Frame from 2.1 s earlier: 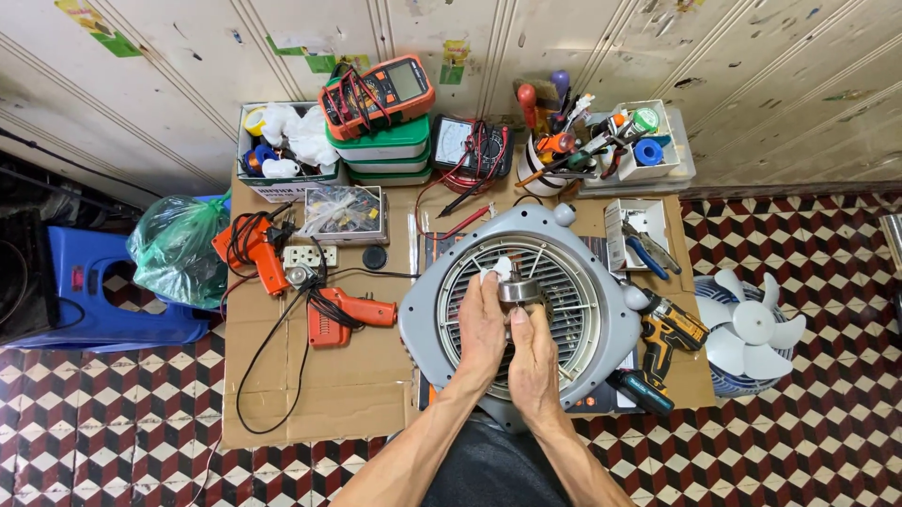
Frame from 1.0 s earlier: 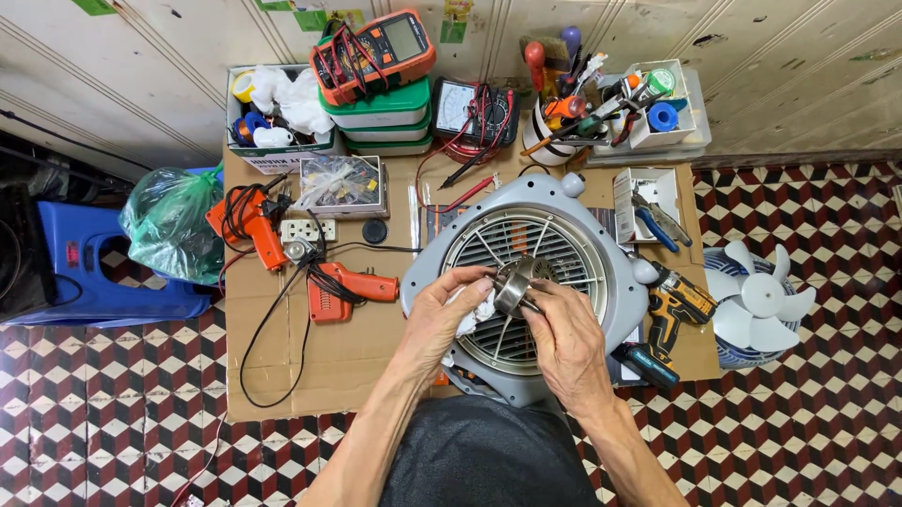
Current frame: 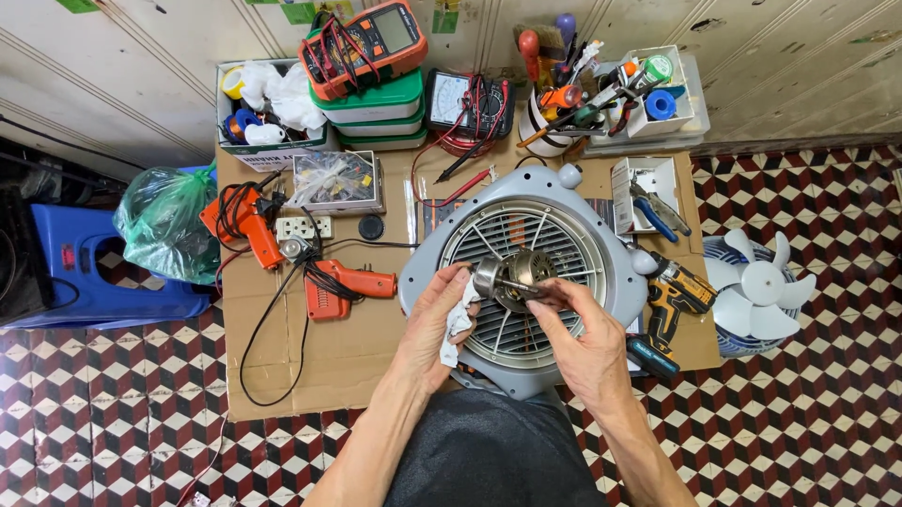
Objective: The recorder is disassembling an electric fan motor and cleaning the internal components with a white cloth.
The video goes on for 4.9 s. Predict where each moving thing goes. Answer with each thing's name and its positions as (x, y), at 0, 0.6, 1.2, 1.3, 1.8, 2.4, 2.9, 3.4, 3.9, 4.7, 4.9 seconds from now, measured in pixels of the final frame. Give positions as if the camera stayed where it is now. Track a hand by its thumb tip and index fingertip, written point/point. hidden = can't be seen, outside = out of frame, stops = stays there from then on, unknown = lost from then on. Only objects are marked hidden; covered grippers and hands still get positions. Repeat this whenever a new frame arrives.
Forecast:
metal motor rotor with shaft: (489, 277) (493, 286) (404, 335) (397, 332) (398, 315) (392, 336) (388, 320) (378, 316) (374, 306) (396, 331) (401, 325)
white cleaning cloth: (458, 318) (460, 326) (391, 388) (391, 384) (418, 351) (428, 348) (408, 332) (424, 325) (394, 331) (429, 361) (437, 354)
left hand: (461, 277)/(470, 269) (465, 283)/(472, 277) (377, 341)/(386, 336) (372, 340)/(383, 335) (382, 341)/(388, 322) (368, 347)/(371, 333) (363, 317)/(370, 307) (361, 332)/(352, 297) (372, 311)/(356, 294) (382, 342)/(378, 297) (359, 336)/(378, 308)
right hand: (535, 309)/(544, 284) (521, 309)/(522, 289) (430, 343)/(423, 330) (422, 342)/(417, 321) (412, 369)/(421, 337) (425, 349)/(407, 323) (424, 334)/(406, 311) (419, 308)/(399, 324) (415, 337)/(408, 346) (436, 348)/(427, 370) (432, 343)/(420, 351)

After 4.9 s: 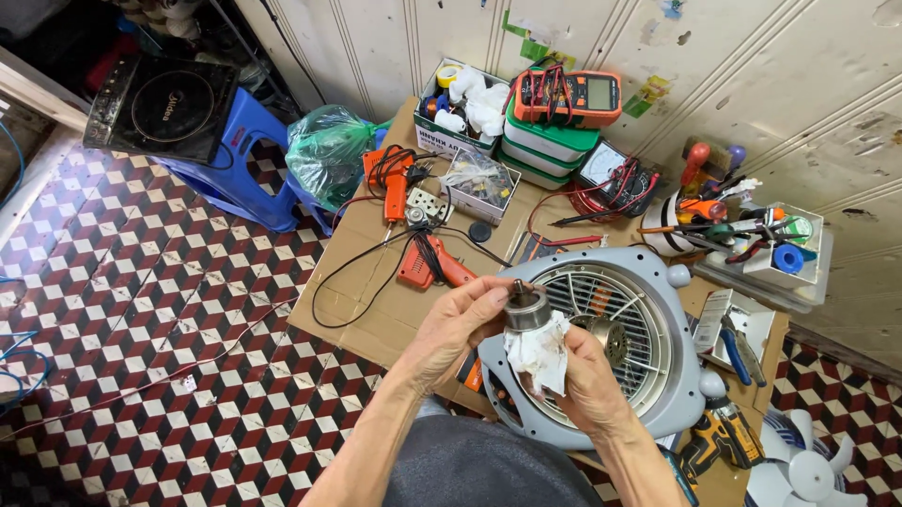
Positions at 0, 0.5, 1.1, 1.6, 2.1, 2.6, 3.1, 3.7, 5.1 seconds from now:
metal motor rotor with shaft: (527, 310) (548, 327) (602, 353) (614, 363) (632, 371) (716, 456) (751, 405) (687, 386) hidden
white cleaning cloth: (540, 352) (531, 370) (600, 384) (609, 395) (618, 401) (687, 475) (729, 430) (669, 413) (548, 395)
left hand: (498, 295)/(517, 286) (528, 332)/(541, 303) (574, 345)/(590, 330) (583, 346)/(595, 332) (604, 325)/(614, 328) (703, 343)/(706, 356) (702, 321)/(709, 326) (637, 317)/(639, 327) (525, 367)/(527, 373)
right hand: (542, 340)/(525, 342) (556, 362)/(550, 329) (613, 394)/(624, 357) (626, 409)/(643, 371) (633, 413)/(642, 381) (711, 489)/(716, 469) (754, 437)/(751, 416) (692, 412)/(689, 398) (563, 400)/(568, 402)

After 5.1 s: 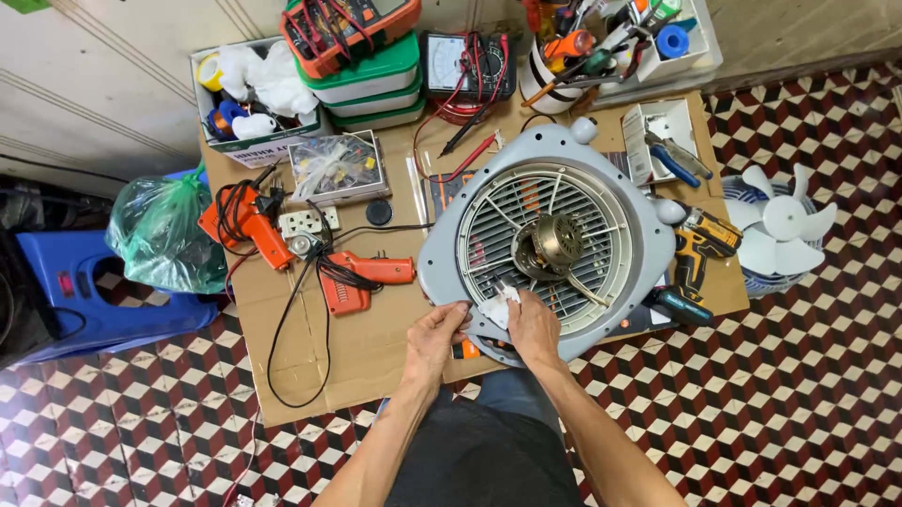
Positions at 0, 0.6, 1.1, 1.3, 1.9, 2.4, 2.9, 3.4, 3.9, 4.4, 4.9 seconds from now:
white cleaning cloth: (498, 306) (524, 296) (527, 288) (518, 273) (523, 266) (517, 270) (512, 267) (500, 265) (545, 263) (563, 242) (560, 245)
left hand: (460, 309)/(467, 309) (510, 298)/(512, 288) (510, 302)/(513, 291) (503, 290)/(506, 279) (506, 299)/(523, 266) (479, 280)/(490, 255) (493, 290)/(501, 273) (482, 281)/(489, 285) (530, 288)/(542, 282) (555, 265)/(562, 264) (558, 267)/(557, 261)
right hand: (511, 301)/(517, 297) (529, 297)/(528, 275) (565, 273)/(555, 257) (544, 285)/(531, 274) (527, 284)/(512, 270) (530, 286)/(510, 272) (513, 287)/(491, 285) (508, 275)/(492, 277) (555, 269)/(535, 269) (595, 248)/(567, 251) (595, 250)/(570, 250)

